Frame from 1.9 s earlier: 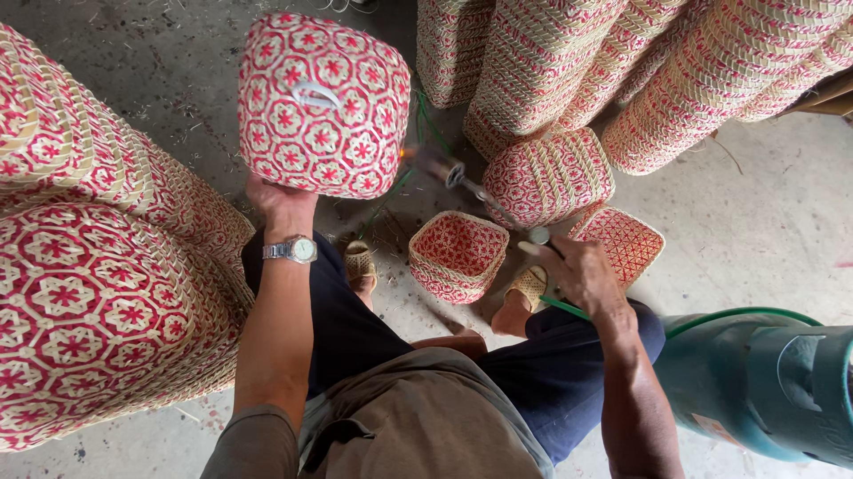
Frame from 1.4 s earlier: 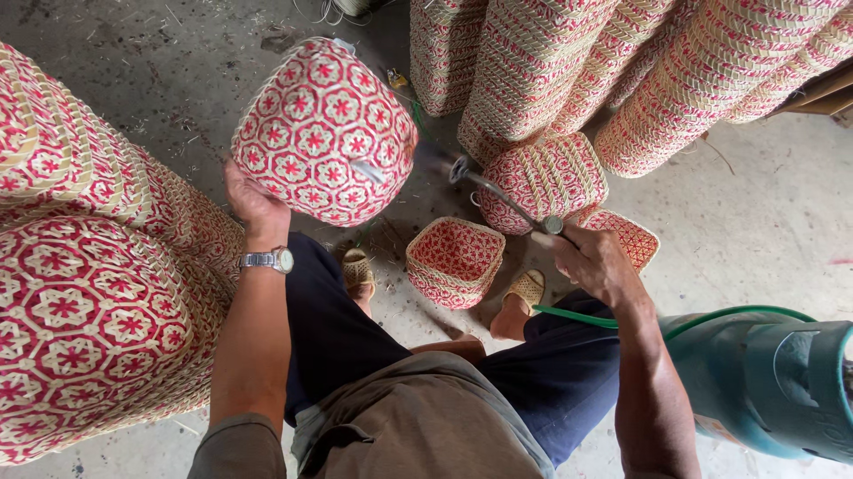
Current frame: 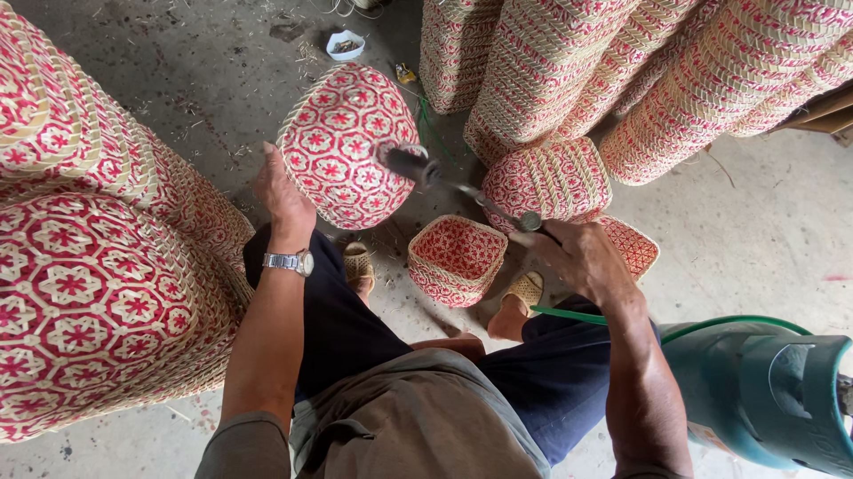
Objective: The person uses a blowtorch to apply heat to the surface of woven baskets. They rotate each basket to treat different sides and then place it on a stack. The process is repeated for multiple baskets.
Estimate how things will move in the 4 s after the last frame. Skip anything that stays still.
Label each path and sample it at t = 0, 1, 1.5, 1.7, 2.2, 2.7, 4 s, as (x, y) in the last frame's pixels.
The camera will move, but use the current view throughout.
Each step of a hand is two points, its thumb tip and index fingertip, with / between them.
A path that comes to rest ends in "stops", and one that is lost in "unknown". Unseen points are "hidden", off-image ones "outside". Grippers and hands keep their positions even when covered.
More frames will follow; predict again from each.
left hand: (269, 146)/(272, 149) (254, 159)/(279, 128) (290, 152)/(314, 130) (303, 157)/(333, 135) (297, 164)/(321, 151) (358, 175)/(366, 177) (434, 236)/(437, 224)
right hand: (531, 240)/(535, 235) (516, 257)/(530, 264) (500, 255)/(515, 252) (488, 250)/(508, 249) (520, 252)/(529, 252) (522, 233)/(537, 242) (502, 209)/(520, 222)

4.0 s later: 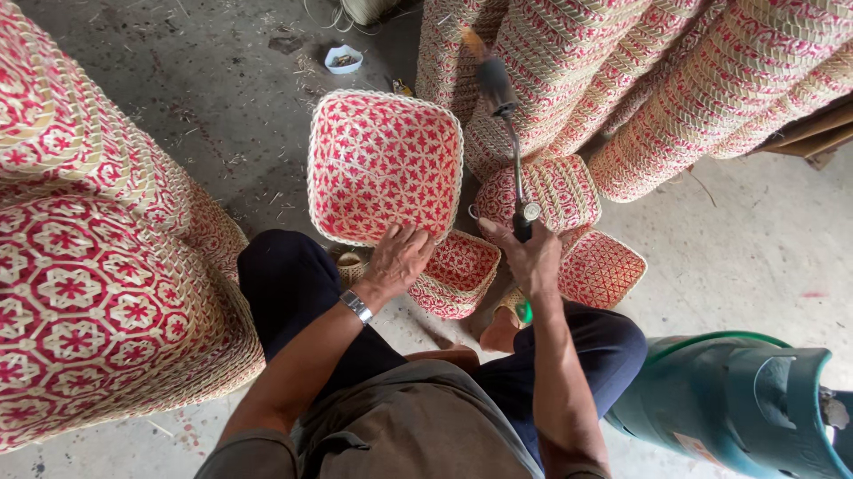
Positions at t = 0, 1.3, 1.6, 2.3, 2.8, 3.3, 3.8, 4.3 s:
left hand: (426, 248)/(428, 236) (370, 240)/(371, 231) (369, 233)/(357, 208) (346, 226)/(323, 208) (336, 227)/(317, 206) (340, 225)/(319, 205) (341, 225)/(335, 208) (339, 221)/(322, 208)
right hand: (492, 222)/(510, 235) (514, 240)/(517, 237) (454, 261)/(462, 255) (448, 272)/(454, 260) (458, 259)/(467, 256) (461, 247)/(479, 250) (482, 261)/(495, 260) (486, 267)/(497, 268)

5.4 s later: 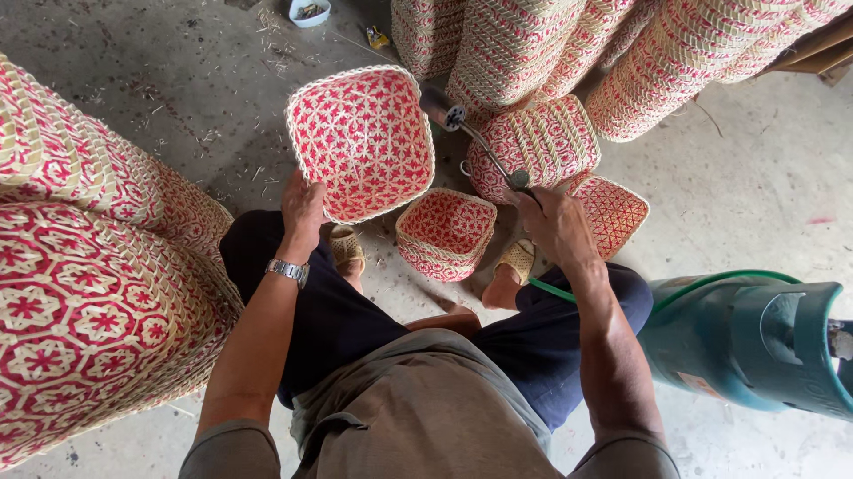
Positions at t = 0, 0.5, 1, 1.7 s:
left hand: (320, 186)/(315, 162) (318, 186)/(317, 158) (349, 183)/(352, 174) (354, 183)/(312, 150)
right hand: (520, 199)/(526, 211) (511, 197)/(517, 212) (492, 221)/(490, 219) (475, 221)/(491, 228)

